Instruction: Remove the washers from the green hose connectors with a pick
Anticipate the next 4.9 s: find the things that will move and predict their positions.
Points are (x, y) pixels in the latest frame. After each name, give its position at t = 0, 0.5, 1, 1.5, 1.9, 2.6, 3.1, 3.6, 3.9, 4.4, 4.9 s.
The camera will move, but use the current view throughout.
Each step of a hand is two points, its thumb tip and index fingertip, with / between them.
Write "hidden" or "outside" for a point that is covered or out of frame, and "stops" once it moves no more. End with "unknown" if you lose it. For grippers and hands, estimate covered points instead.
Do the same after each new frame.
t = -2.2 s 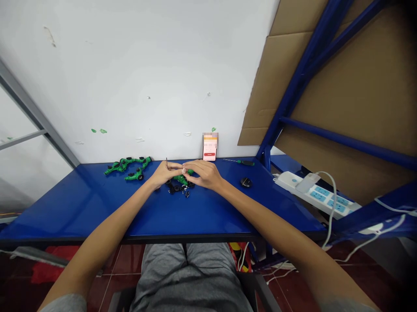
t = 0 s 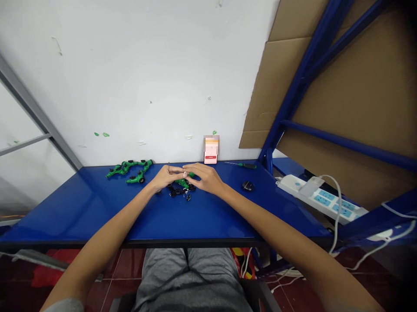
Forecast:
small white washer: (185, 174) (186, 176) (186, 174) (186, 176) (171, 164) (168, 167) (169, 167) (170, 168) stops
left hand: (188, 176)/(189, 174) (189, 178)/(190, 176) (187, 175)/(188, 173) (188, 178)/(189, 176) (173, 166)/(173, 164) (167, 169)/(171, 164) (169, 169)/(172, 165) (170, 170)/(173, 164) (173, 170)/(173, 168) stops
right hand: (187, 176)/(182, 173) (186, 177)/(181, 174) (187, 175)/(182, 172) (186, 177)/(181, 174) (203, 162)/(199, 160) (217, 159)/(215, 160) (213, 161)/(210, 163) (211, 163)/(208, 165) (207, 167)/(204, 168) (201, 170)/(198, 172) (201, 170)/(199, 172)

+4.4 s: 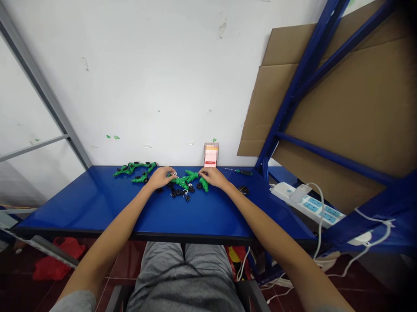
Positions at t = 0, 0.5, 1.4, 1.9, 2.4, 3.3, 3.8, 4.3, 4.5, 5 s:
small white washer: (175, 174) (174, 172) (176, 175) (176, 187) stops
left hand: (176, 176)/(176, 175) (175, 175)/(176, 172) (177, 177)/(178, 175) (178, 173)/(175, 177) (169, 170)/(170, 169) (164, 172)/(166, 170) (168, 173)/(170, 174) (171, 174)/(171, 176) (172, 175)/(172, 176) (169, 173)/(170, 175)

